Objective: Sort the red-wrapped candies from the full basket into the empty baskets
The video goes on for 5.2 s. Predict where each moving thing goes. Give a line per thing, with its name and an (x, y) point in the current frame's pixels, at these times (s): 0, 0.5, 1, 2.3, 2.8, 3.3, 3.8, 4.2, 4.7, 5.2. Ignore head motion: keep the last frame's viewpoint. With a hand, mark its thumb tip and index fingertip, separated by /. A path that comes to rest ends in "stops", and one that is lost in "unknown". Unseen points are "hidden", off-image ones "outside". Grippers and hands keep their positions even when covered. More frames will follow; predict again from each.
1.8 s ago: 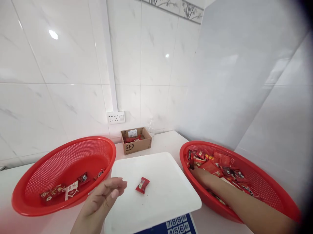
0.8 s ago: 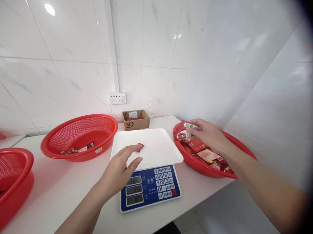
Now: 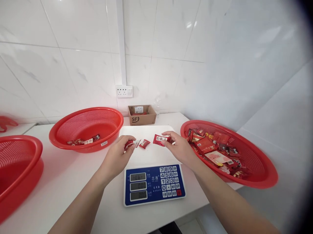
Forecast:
white and red candy packet: (132, 144) (136, 150) (141, 151) (141, 149) stops
flat red candy packet with white label: (161, 140) (159, 148) (158, 145) (151, 143) (155, 145) stops
large red and gold snack packet: hidden hidden hidden hidden hidden hidden hidden (213, 158) (211, 144) (153, 142)
left hand: (136, 144)/(136, 141) (134, 148)/(136, 149) (137, 151)/(141, 149) (142, 155)/(145, 148) (135, 144)/(138, 142) (135, 143)/(135, 140) (135, 144)/(136, 141) (136, 146)/(138, 142) (145, 160)/(148, 155) (145, 161)/(147, 156)
right hand: (162, 141)/(161, 136) (156, 148)/(150, 144) (156, 146)/(151, 140) (151, 146)/(145, 145) (186, 136)/(184, 138) unknown

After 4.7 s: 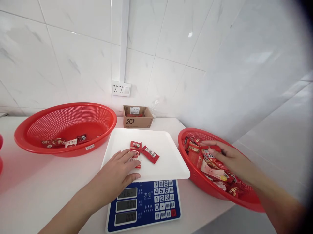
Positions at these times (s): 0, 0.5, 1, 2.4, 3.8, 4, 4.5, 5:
flat red candy packet with white label: (150, 154) (150, 154) (150, 154) (150, 154) (159, 142) (157, 144) stops
large red and gold snack packet: (212, 158) (149, 151) (148, 153) (155, 159) (158, 158) (157, 158) (153, 158) (153, 158)
left hand: (138, 173)/(141, 167) (138, 175)/(140, 168) (139, 176)/(141, 166) (146, 178)/(149, 155) (152, 171)/(156, 160) (149, 164)/(152, 156) (137, 149)/(139, 144) (141, 156)/(141, 143)
right hand: (207, 150)/(201, 145) (149, 139)/(147, 136) (145, 153)/(141, 143) (185, 145)/(173, 131) (161, 149)/(155, 155) (161, 147)/(155, 151) (160, 144)/(160, 153) (159, 146)/(154, 149)

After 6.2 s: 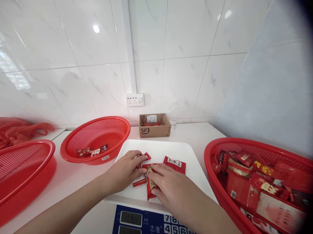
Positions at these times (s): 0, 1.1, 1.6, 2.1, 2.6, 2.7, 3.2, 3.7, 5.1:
white and red candy packet: (139, 178) (141, 177) (139, 180) hidden hidden hidden hidden hidden (133, 169)
flat red candy packet with white label: (175, 164) (167, 160) (170, 159) stops
large red and gold snack packet: (155, 182) (160, 179) (161, 179) (160, 180) (164, 183) (166, 184) (156, 174) (155, 174) (151, 172)
left hand: (146, 168)/(150, 158) (148, 172)/(152, 159) (150, 173)/(152, 159) (161, 181)/(159, 154) (173, 180)/(170, 156) (178, 184)/(174, 160) (166, 170)/(165, 153) (166, 172)/(166, 153) unknown
right hand: (157, 185)/(146, 178) (171, 165)/(167, 170) (170, 166)/(162, 162) (165, 179)/(160, 180) (173, 166)/(165, 153) (174, 163)/(167, 149) (173, 164)/(167, 147) (172, 165)/(165, 148) (167, 180)/(160, 161)

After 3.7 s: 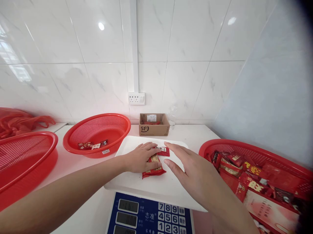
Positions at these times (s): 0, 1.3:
right hand: (169, 158)/(163, 143) (164, 170)/(158, 155)

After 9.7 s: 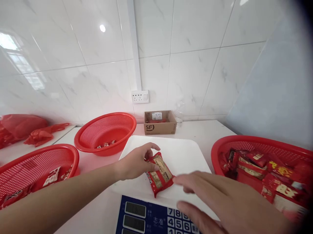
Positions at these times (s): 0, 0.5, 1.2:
large red and gold snack packet: (159, 174) (170, 163) (160, 163)
left hand: (158, 168)/(160, 152) (158, 163)/(158, 142) (155, 161)/(146, 125)
right hand: (185, 194)/(176, 186) (166, 170)/(170, 174) (185, 157)/(169, 138)

